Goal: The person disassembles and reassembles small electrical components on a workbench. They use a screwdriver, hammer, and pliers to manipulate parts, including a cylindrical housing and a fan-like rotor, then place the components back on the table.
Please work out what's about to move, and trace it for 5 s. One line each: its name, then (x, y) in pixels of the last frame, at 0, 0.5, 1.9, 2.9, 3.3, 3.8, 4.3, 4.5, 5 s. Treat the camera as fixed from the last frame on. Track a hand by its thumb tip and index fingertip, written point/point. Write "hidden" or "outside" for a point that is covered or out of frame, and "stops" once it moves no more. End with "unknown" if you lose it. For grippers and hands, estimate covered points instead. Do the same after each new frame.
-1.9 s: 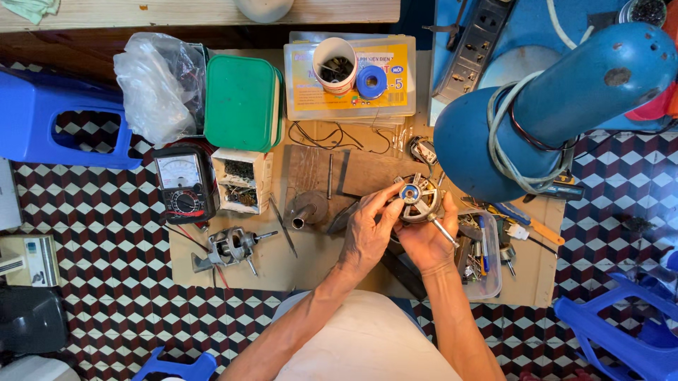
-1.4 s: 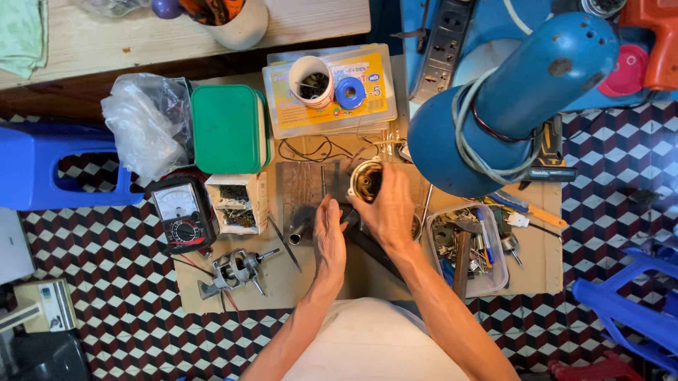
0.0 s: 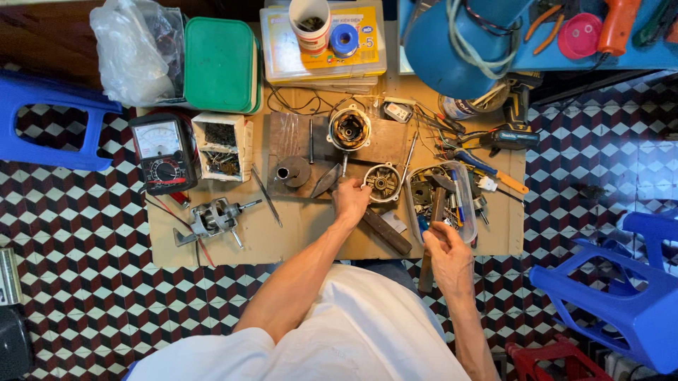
motor housing with copper stator windings: (350, 128) (350, 128) (296, 129) (288, 137) (279, 134) stops
round spoked motor end cover: (381, 183) (392, 180) (372, 152) (366, 141) stops
steel motor shaft: (410, 155) (410, 155) (410, 155) (410, 155) (410, 155) (402, 160) (399, 203) (395, 219) (381, 206)
left hand: (367, 185)/(364, 182) (368, 184)/(358, 174) (298, 153)/(303, 104) (290, 165)/(294, 113) (294, 118)/(274, 81) (366, 203)/(361, 181) (375, 168)/(380, 167) (375, 185)/(391, 186) (360, 173)/(375, 169)
right hand: (427, 234)/(434, 223) (405, 181)/(403, 168) (386, 155)/(393, 145) (390, 201)/(394, 192) (434, 165)/(435, 164) (407, 146)/(415, 145) (398, 189)/(385, 195) (397, 207)/(380, 215) (398, 211)/(372, 217)

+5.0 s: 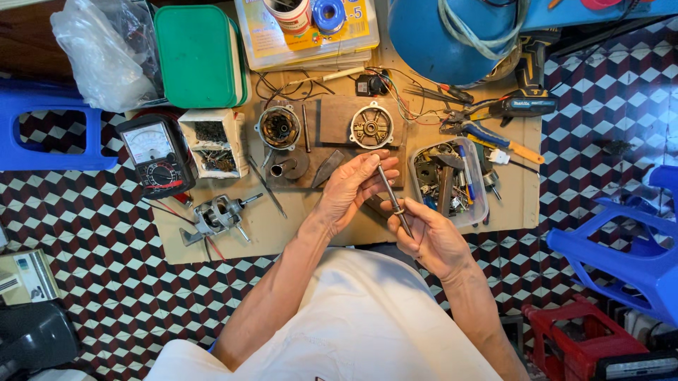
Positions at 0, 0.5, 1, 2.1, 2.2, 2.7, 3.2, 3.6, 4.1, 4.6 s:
steel motor shaft: (394, 200) (409, 207) (397, 203) (434, 197) (429, 199) (419, 178) (380, 172) (372, 174) (424, 168) (441, 173)
red-handled pliers: hidden hidden hidden hidden hidden (528, 258) (429, 203) (425, 176) (465, 167) (477, 167)
left hand: (371, 161)/(386, 155) (371, 161)/(388, 161) (334, 148)/(346, 148) (350, 189)/(351, 190) (346, 193)/(346, 193) (329, 165)/(336, 160) (308, 142)/(316, 134) (312, 146)/(321, 136) (354, 144)/(353, 137) (358, 150)/(355, 164)
right hand: (413, 200)/(386, 208) (394, 204)/(383, 215) (432, 195)/(411, 189) (466, 202)/(485, 186) (465, 203)/(482, 191) (524, 276)/(506, 257) (415, 210)/(412, 205) (414, 189)/(418, 192) (445, 175)/(443, 189) (456, 176)/(456, 192)

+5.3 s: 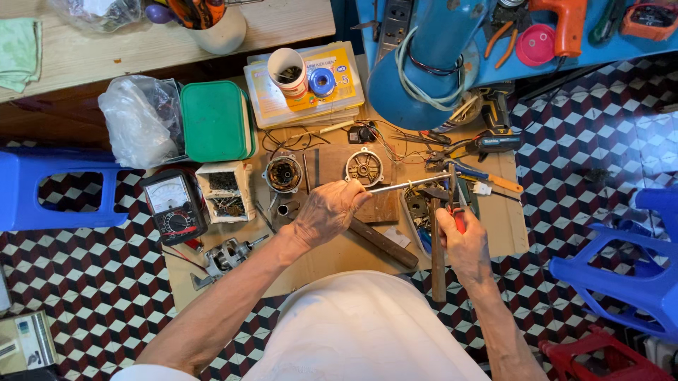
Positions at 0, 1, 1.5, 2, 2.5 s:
steel motor shaft: (407, 184) (407, 205) (410, 203) (392, 219) (387, 217)
red-handled pliers: (454, 203) (448, 227) (449, 230) (409, 254) (402, 263)
left hand: (366, 196)/(355, 198) (363, 213)/(350, 224) (371, 204)/(369, 203) (391, 214)/(398, 195) (391, 207)/(395, 194)
right hand: (441, 212)/(440, 223) (433, 231)/(432, 240) (433, 233)/(432, 244) (409, 254)/(402, 270) (404, 261)/(397, 279)

